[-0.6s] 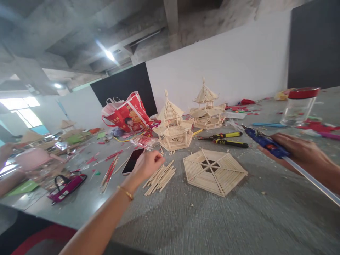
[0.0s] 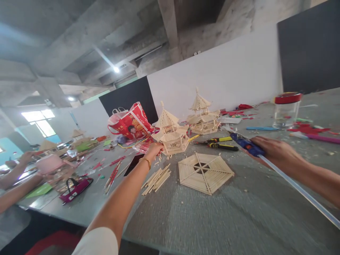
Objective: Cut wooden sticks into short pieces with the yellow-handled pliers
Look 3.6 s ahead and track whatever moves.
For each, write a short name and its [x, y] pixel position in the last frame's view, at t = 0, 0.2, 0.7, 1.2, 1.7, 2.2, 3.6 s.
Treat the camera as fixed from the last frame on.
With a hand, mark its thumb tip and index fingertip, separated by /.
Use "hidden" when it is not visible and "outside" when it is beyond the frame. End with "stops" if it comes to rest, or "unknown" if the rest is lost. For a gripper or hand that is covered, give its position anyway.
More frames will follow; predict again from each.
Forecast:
blue hot glue gun: [248, 145] [247, 145] [253, 145] [258, 142] [257, 143] [253, 144] [248, 145]
left hand: [165, 147]/[164, 148] [166, 148]/[165, 149] [167, 172]/[167, 174] [163, 178]/[162, 180] [160, 182]/[162, 184] [163, 175]/[164, 176] [176, 168]/[175, 165]
right hand: [249, 150]/[249, 149] [248, 151]/[248, 148] [251, 148]/[254, 149] [254, 144]/[261, 147] [250, 146]/[259, 147] [248, 148]/[257, 149] [245, 149]/[251, 149]

